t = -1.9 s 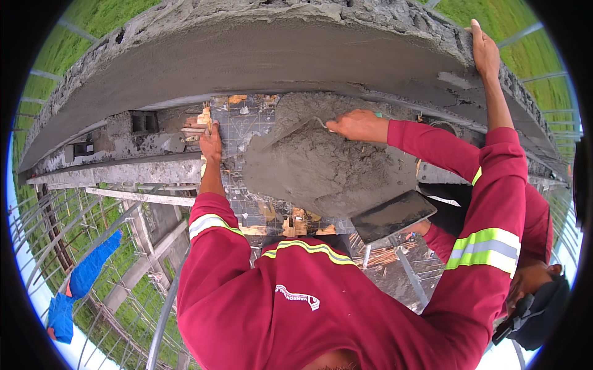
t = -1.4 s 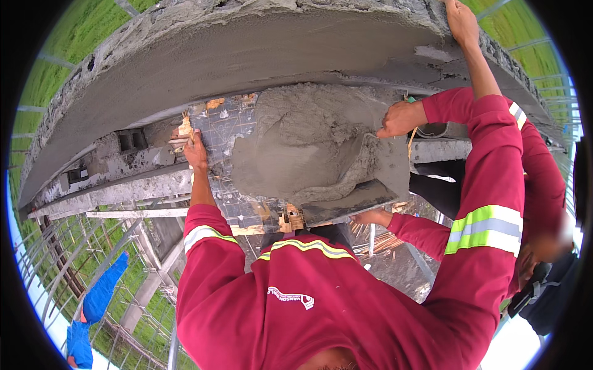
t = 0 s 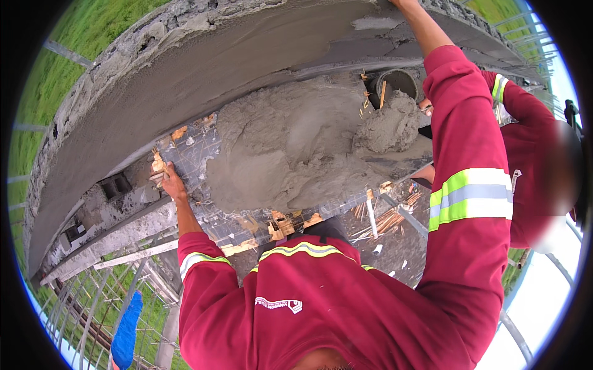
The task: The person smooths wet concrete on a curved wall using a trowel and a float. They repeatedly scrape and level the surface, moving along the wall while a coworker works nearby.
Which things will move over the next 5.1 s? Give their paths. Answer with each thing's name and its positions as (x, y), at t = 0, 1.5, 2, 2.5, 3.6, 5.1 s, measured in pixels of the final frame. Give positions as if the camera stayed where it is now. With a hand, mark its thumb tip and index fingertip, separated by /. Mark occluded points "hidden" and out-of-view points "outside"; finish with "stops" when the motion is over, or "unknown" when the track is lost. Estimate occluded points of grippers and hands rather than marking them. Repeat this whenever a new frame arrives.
plywood mortar board: (276, 162) (279, 157) (279, 155) (276, 157) (283, 155) (333, 139)
left hand: (170, 163)/(168, 166) (168, 163)/(166, 167) (169, 163)/(167, 167) (169, 163)/(167, 168) (163, 172)/(164, 173) (234, 132)/(226, 138)
right hand: outside outside outside outside (384, 144)/(381, 155) (430, 134)/(430, 141)

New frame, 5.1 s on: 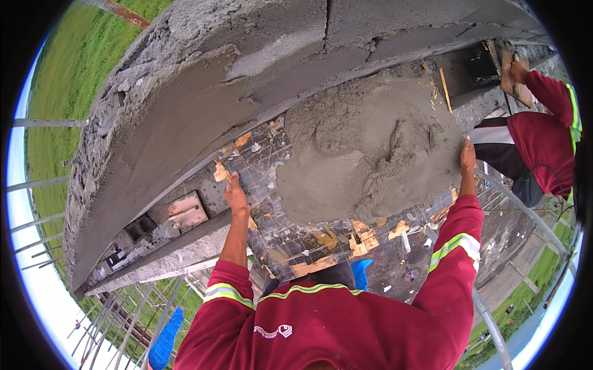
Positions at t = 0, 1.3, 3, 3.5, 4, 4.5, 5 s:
plywood mortar board: (347, 162) (338, 165) (337, 177) stops
left hand: (235, 172)/(233, 174) (236, 183)/(241, 191) (220, 206)/(216, 207) (200, 222)/(200, 224) (202, 223)/(202, 226) (202, 225)/(201, 229) (211, 235)/(202, 230)
right hand: (466, 136)/(467, 142) (328, 156)/(326, 140) (93, 82)/(108, 54) unknown

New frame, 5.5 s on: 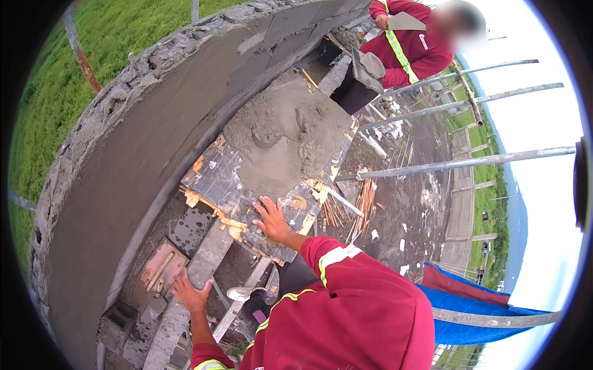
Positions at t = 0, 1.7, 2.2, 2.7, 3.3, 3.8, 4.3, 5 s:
plywood mortar board: (273, 162) (278, 157) (283, 151) (282, 148) (290, 151) (289, 147) (287, 155) (280, 168)
hollow concrete block: (116, 326) (116, 326) (116, 326) (116, 326) (128, 333) (128, 331) (126, 326) (174, 245)
left hand: (210, 284)/(182, 270) (210, 277)/(186, 269) (160, 263)/(150, 262) (112, 340)/(121, 355) (124, 348)/(129, 349) (123, 344)/(127, 343) (124, 326)/(119, 329) (166, 246)/(149, 258)
right hand: (255, 223)/(256, 204) (311, 199)/(322, 207) (320, 198)/(329, 204) (320, 194)/(323, 200) (323, 195)/(328, 200) (324, 192)/(325, 197) (321, 197)/(327, 202) (314, 208)/(322, 213)

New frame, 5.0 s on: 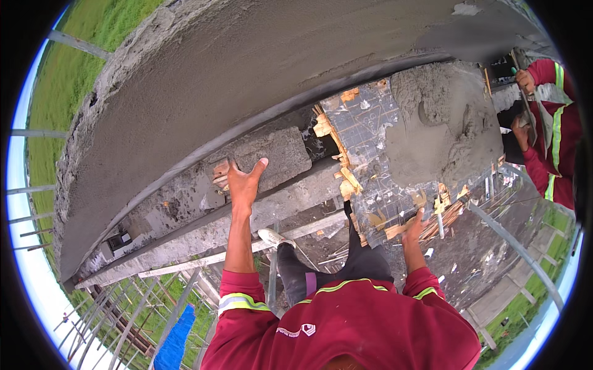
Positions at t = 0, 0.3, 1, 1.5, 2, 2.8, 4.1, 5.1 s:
plywood mortar board: (417, 148) (412, 147) (407, 144) (405, 147) (402, 147) (410, 143) (416, 137) (416, 137)
hollow concrete block: (271, 160) (301, 143) (312, 150) hidden hidden hidden hidden hidden
rectangular wooden float: (221, 174) (221, 174) (221, 174) (221, 174) (221, 174) (221, 174) (221, 174) (257, 162)
left hand: (265, 160)/(237, 159) (302, 135)/(275, 138) (306, 150)/(298, 150) (318, 134)/(320, 127) (329, 117)/(339, 115) (314, 121)/(317, 124) (336, 167)/(324, 148) (250, 196)/(241, 193)
right hand: (423, 209)/(424, 217) (420, 210)/(420, 214) (421, 213)/(421, 215) (420, 218)/(421, 223) (421, 217)/(421, 224) (459, 204)/(450, 200) (363, 160)/(344, 152) (266, 161)/(263, 154)

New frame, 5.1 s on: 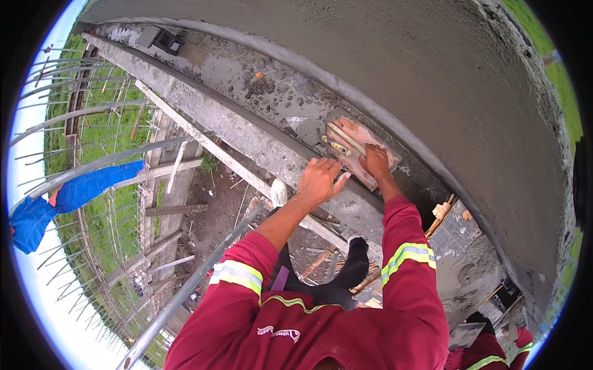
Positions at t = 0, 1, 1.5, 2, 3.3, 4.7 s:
plywood mortar board: (454, 264) (454, 264) (454, 264) (454, 264) (454, 264) (435, 265)
rectangular wooden float: (359, 151) (411, 252) (441, 318) (430, 305) (431, 299) (437, 264)
steel trowel with yellowish handle: (317, 135) (320, 128) (444, 212) (469, 238) (458, 230) (415, 241)
left hand: (346, 176)/(341, 163) (306, 128)/(304, 121) (433, 240)/(426, 218) (469, 262)/(474, 247) (461, 257)/(460, 241) (426, 196)/(402, 169)
right hand: (363, 157)/(367, 149) (431, 270)/(435, 260) (443, 330)/(441, 324) (436, 320)/(436, 309) (442, 321)/(438, 312) (415, 317)/(411, 308)

